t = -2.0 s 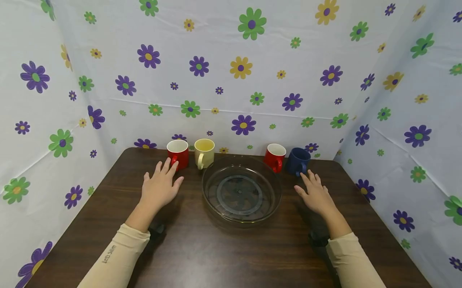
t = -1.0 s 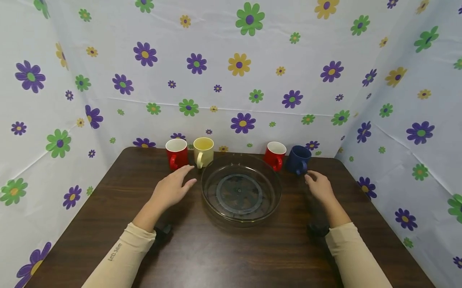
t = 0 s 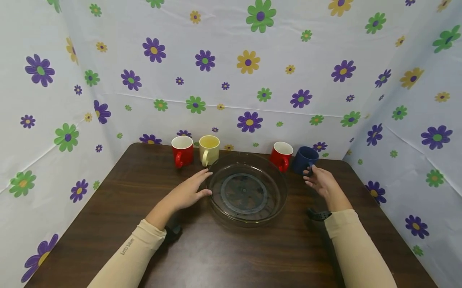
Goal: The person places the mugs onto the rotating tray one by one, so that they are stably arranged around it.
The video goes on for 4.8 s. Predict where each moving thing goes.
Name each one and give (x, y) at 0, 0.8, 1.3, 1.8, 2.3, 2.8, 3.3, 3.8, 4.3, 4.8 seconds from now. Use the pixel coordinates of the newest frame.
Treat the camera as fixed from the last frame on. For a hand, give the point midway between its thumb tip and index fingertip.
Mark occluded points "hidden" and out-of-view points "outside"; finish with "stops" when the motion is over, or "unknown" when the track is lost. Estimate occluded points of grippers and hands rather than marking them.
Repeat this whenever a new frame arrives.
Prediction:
dark blue mug: (305, 160) (305, 160) (305, 160) (305, 160) (309, 158) (311, 158) (310, 157) (303, 157) (296, 156) (287, 156)
right hand: (310, 167) (309, 166) (310, 167) (311, 168) (316, 166) (320, 167) (320, 168) (317, 168) (311, 167) (303, 168)

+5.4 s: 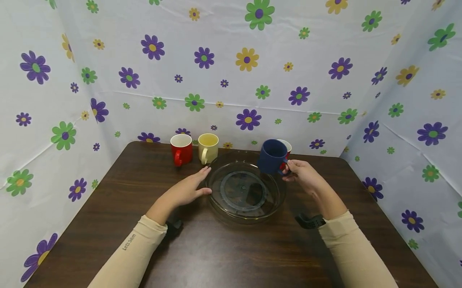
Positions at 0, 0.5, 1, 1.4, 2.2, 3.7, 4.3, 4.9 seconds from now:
dark blue mug: (272, 157) (261, 159) (252, 165) (249, 168) (250, 166) (244, 163) stops
right hand: (287, 167) (275, 168) (264, 171) (263, 174) (265, 168) (262, 164) (263, 164) (294, 153)

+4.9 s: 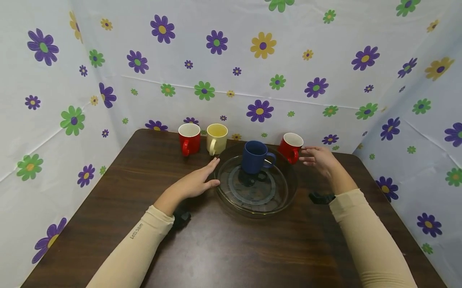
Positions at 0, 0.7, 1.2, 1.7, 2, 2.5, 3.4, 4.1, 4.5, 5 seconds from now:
red mug with white interior: (291, 147) (291, 147) (291, 146) (290, 146) (291, 146) (291, 146) (299, 145) (306, 144) (308, 143) (304, 145)
right hand: (307, 148) (294, 156) (293, 155) (293, 155) (294, 155) (295, 156) (305, 155) (314, 156) (316, 155) (314, 159)

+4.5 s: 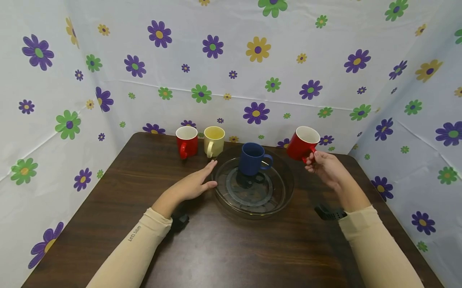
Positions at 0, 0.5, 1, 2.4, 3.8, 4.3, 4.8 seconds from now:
red mug with white interior: (303, 143) (299, 145) (293, 151) (272, 172) (272, 177) (271, 175) (271, 173)
right hand: (312, 156) (310, 160) (305, 166) (283, 183) (277, 189) stops

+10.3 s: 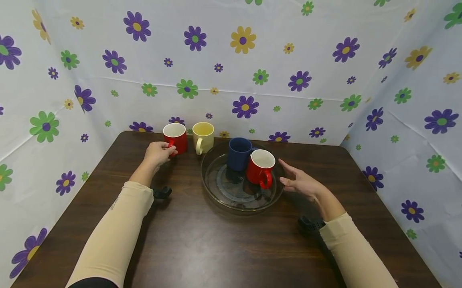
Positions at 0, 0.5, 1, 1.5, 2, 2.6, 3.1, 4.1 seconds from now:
red mug with white interior: (175, 138) (175, 139) (173, 142) (169, 142) (173, 141) (188, 146) (206, 154) (237, 177)
left hand: (173, 148) (170, 148) (165, 150) (159, 152) (159, 153) (170, 159) (186, 166) (219, 185)

